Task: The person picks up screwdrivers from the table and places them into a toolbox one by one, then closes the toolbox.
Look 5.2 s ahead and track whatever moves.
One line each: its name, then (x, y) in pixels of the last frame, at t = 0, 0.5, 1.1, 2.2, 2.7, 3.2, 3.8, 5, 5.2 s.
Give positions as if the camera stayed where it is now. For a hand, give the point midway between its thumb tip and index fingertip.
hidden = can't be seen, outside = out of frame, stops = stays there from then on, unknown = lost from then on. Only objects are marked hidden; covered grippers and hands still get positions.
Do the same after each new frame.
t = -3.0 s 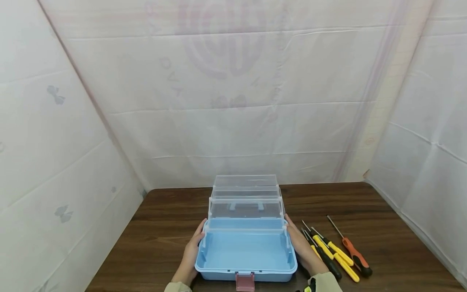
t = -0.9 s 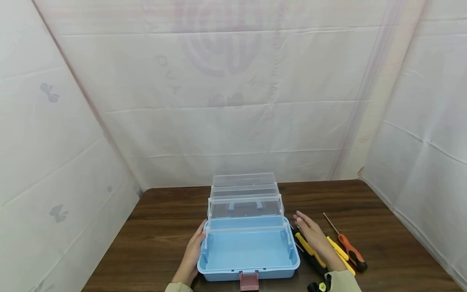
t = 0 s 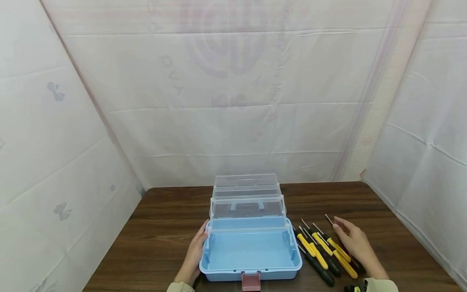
orange and black screwdriver: (340, 234) (340, 234) (340, 234) (346, 242) (346, 241) (346, 242) (347, 242) (339, 233) (336, 231)
right hand: (329, 221) (340, 227) (345, 234) (343, 245) (343, 248) (345, 250) (345, 250) (337, 239) (335, 237)

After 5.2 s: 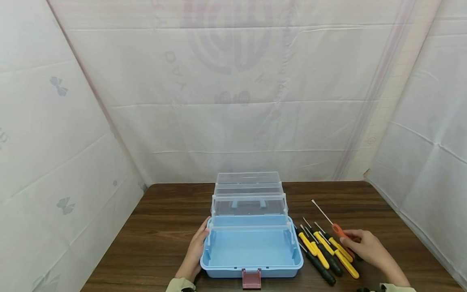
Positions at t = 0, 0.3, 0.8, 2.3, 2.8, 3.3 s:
orange and black screwdriver: (339, 231) (333, 228) (324, 225) (288, 230) (276, 234) (268, 240)
right hand: (336, 237) (332, 235) (322, 233) (288, 235) (277, 240) (269, 245)

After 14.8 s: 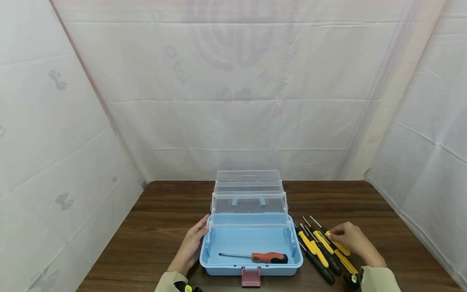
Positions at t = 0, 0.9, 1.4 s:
small yellow screwdriver with black collar: (329, 234) (320, 223) (315, 218)
right hand: (324, 237) (316, 226) (311, 221)

